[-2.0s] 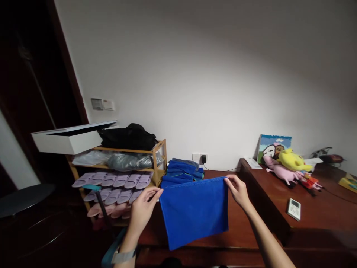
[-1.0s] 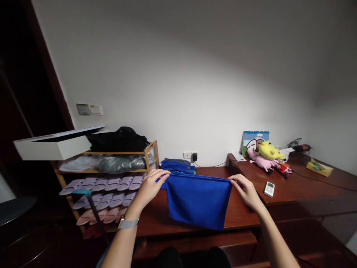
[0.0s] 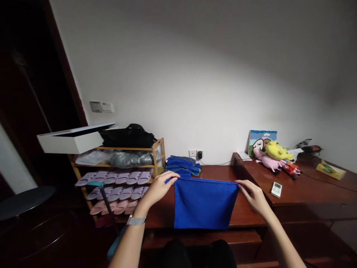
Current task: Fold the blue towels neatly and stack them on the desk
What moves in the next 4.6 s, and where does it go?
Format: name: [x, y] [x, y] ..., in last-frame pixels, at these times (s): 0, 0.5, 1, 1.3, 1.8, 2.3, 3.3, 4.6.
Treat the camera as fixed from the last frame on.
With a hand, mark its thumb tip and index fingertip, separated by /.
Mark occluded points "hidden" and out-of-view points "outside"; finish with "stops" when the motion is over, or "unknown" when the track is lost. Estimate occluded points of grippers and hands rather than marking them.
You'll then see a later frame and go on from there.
blue square towel: [204, 204] [202, 203] [199, 204] [202, 203] [204, 207] [204, 218] [203, 200] [198, 204]
left hand: [177, 177]/[180, 178] [176, 178]/[179, 178] [173, 177]/[176, 177] [174, 179]/[178, 177] [173, 186]/[177, 191] [174, 193]/[177, 191] [175, 181]/[179, 180] [176, 217]/[176, 220]
right hand: [239, 186]/[235, 183] [237, 185]/[232, 183] [234, 188]/[231, 186] [235, 187]/[232, 186] [235, 191]/[233, 190] [238, 201]/[235, 200] [236, 188]/[234, 187] [211, 216]/[208, 210]

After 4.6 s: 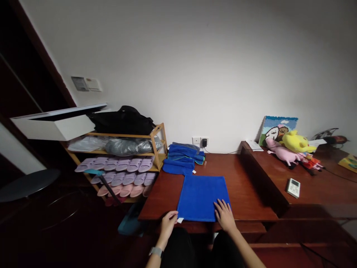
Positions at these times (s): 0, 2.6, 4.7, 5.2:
right hand: [216, 210]/[213, 203] [222, 184]/[223, 179] stops

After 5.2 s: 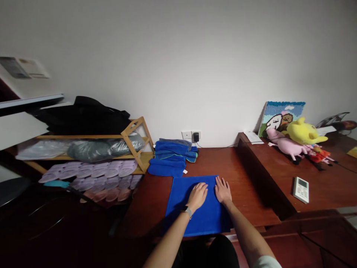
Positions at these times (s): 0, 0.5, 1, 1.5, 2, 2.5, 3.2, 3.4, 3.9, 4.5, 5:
left hand: [207, 186]/[209, 184] [210, 191]/[210, 182] [211, 185]/[210, 177] [182, 185]/[179, 177] [180, 185]/[178, 177] [180, 173]/[179, 169] [197, 181]/[200, 178] [213, 185]/[215, 179] [183, 183]/[181, 175] [182, 182]/[179, 175] [205, 184]/[204, 176]

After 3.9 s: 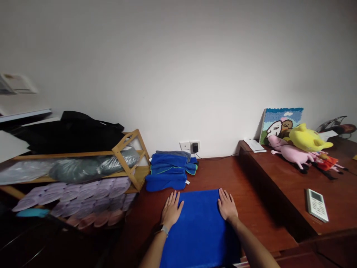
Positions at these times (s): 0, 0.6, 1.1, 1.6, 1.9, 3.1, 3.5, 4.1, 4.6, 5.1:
left hand: [183, 201]/[180, 192] [182, 200]/[179, 191] [209, 201]/[207, 191] [189, 204]/[184, 194] [183, 205]/[178, 196] [220, 209]/[216, 197] [182, 214]/[175, 202] [181, 213]/[174, 203] [182, 211]/[176, 200] [219, 218]/[216, 206]
right hand: [219, 199]/[220, 190] [217, 198]/[218, 189] [217, 198]/[218, 188] [217, 198]/[219, 189] [217, 198]/[219, 189] [218, 203]/[219, 193] [218, 203]/[220, 193] [220, 212]/[222, 201] stops

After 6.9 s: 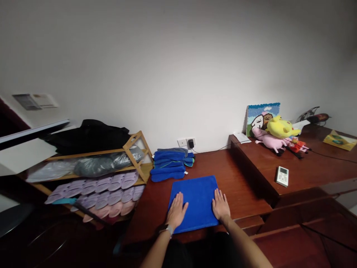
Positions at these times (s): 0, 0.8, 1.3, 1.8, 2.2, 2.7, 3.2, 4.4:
left hand: [188, 203]/[184, 193] [186, 211]/[181, 200] [182, 211]/[175, 202] [181, 210]/[175, 201] [205, 211]/[203, 197] [197, 218]/[194, 204] [177, 222]/[172, 209] [203, 214]/[201, 199]
right hand: [213, 199]/[215, 190] [213, 200]/[216, 191] [213, 199]/[215, 191] [214, 207]/[216, 197] stops

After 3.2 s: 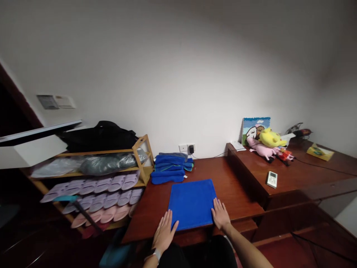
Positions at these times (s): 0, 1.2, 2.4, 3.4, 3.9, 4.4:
left hand: [177, 223]/[171, 211] [202, 214]/[200, 201] [176, 215]/[170, 206] [175, 215]/[170, 206] [174, 215]/[169, 206] [191, 205]/[190, 195]

